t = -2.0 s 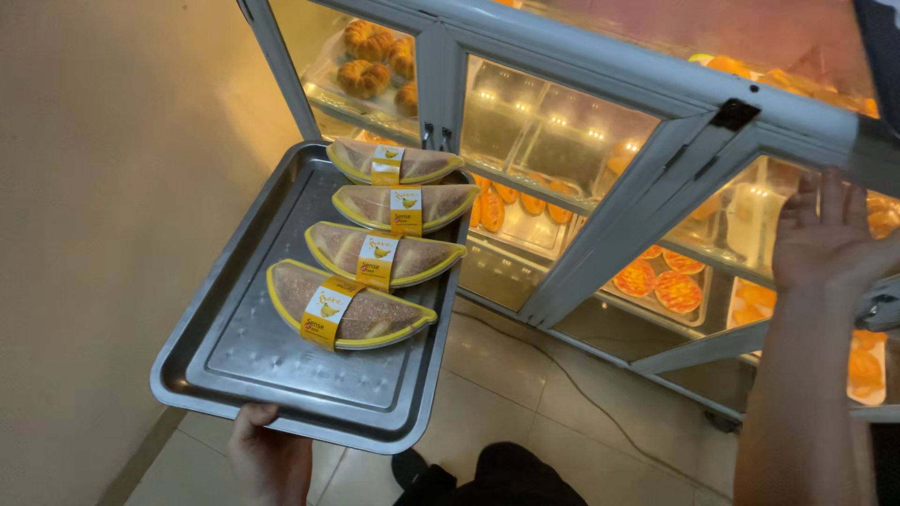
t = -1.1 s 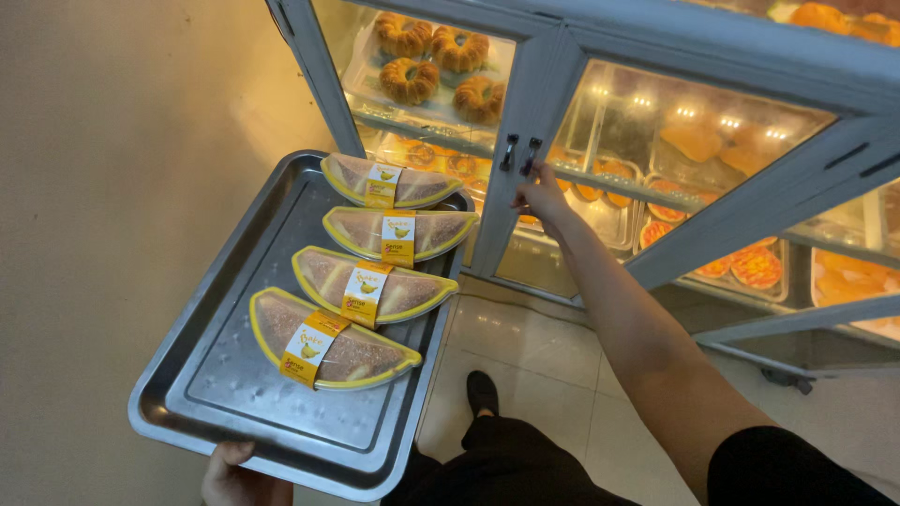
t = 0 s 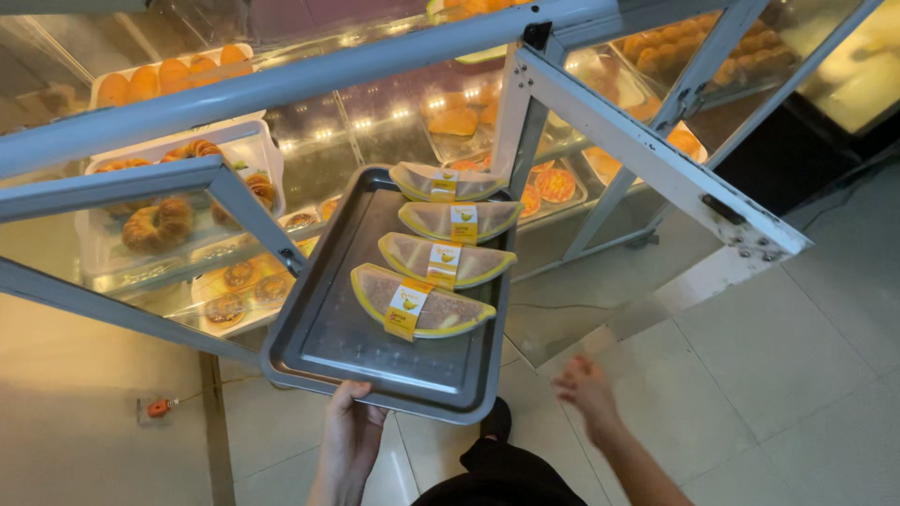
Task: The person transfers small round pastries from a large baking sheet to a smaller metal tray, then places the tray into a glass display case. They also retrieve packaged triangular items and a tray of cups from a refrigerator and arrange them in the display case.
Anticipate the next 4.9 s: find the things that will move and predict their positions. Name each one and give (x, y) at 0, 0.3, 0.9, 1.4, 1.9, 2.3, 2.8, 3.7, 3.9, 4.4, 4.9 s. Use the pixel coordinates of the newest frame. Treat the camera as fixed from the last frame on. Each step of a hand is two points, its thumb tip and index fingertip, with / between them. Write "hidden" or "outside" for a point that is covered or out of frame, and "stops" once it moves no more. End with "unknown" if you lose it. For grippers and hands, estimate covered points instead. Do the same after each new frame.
metal tray of packaged banana cakes: (398, 288) (419, 231) (401, 177) (394, 102) (391, 121) (378, 97) (381, 84) (400, 53) stops
dark tray of lidded cups and plastic forks: hidden outside outside outside outside outside outside outside outside outside (618, 219)
white-framed glass cabinet door: (155, 260) (155, 260) (155, 260) (155, 260) (155, 260) (155, 260) (155, 260) (155, 260) (155, 260) (155, 260) (227, 304)
left hand: (365, 383)/(375, 363) (419, 309)/(419, 303) (436, 203)/(441, 195) (440, 163)/(448, 166) (367, 167)/(369, 179) (389, 146)/(390, 153) (412, 126)/(415, 126) (470, 123)/(480, 110) (467, 155)/(472, 139) (362, 213)/(349, 190) (423, 286)/(403, 264)
right hand: (573, 360)/(574, 353) (495, 319)/(475, 310) (568, 33)/(573, 9) (549, 11)/outside outside (553, 10)/outside (556, 18)/outside outside/(693, 10) outside outside/(878, 64) (823, 281)/(792, 287)

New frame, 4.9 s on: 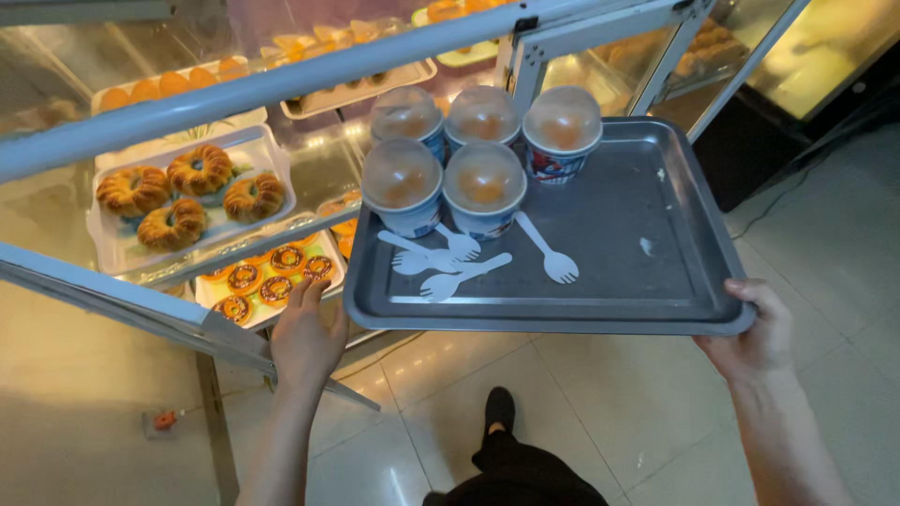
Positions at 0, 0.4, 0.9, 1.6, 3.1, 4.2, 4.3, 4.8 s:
dark tray of lidded cups and plastic forks: (541, 228) (415, 310) (344, 259) (347, 149) (504, 92) (476, 81) stops
white-framed glass cabinet door: (598, 84) (598, 84) (598, 84) (598, 84) (598, 84) (544, 98) (534, 106) (546, 169)
white-framed glass cabinet door: (155, 330) (104, 402) (104, 402) (104, 402) (104, 402) (104, 402) (104, 402) (184, 262)
left hand: (342, 306)/(323, 284) (264, 404)/(287, 377) (259, 347)/(251, 316) (263, 213)/(256, 192) (500, 168)/(498, 169) (346, 241)/(337, 214) (332, 246)/(327, 217) (268, 212)/(270, 192)
right hand: (737, 287)/(710, 293) (587, 301)/(557, 305) (491, 244)/(468, 251) (536, 233)/(525, 225) (598, 289)/(598, 278) (582, 34)/outside (579, 43)/(573, 13) (591, 106)/(599, 53)

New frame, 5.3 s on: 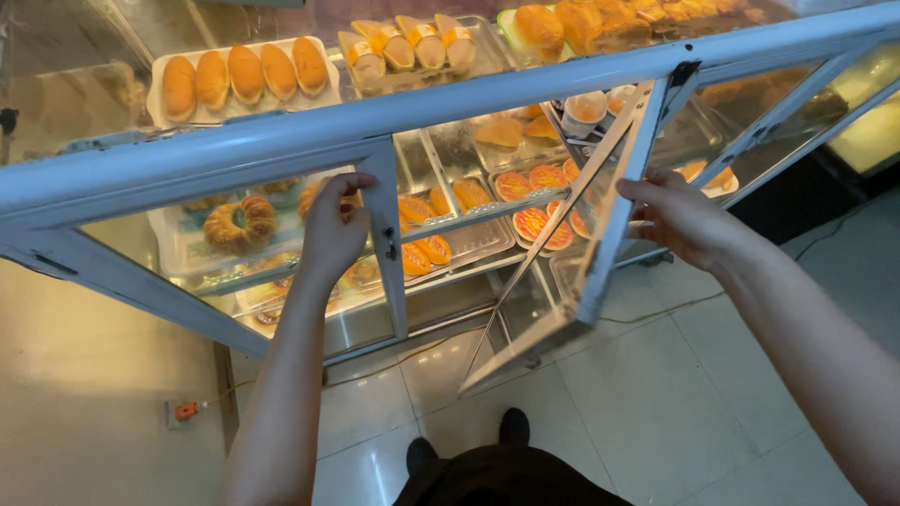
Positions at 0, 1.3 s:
left hand: (358, 212)/(371, 183) outside
right hand: (621, 184)/(618, 182) outside

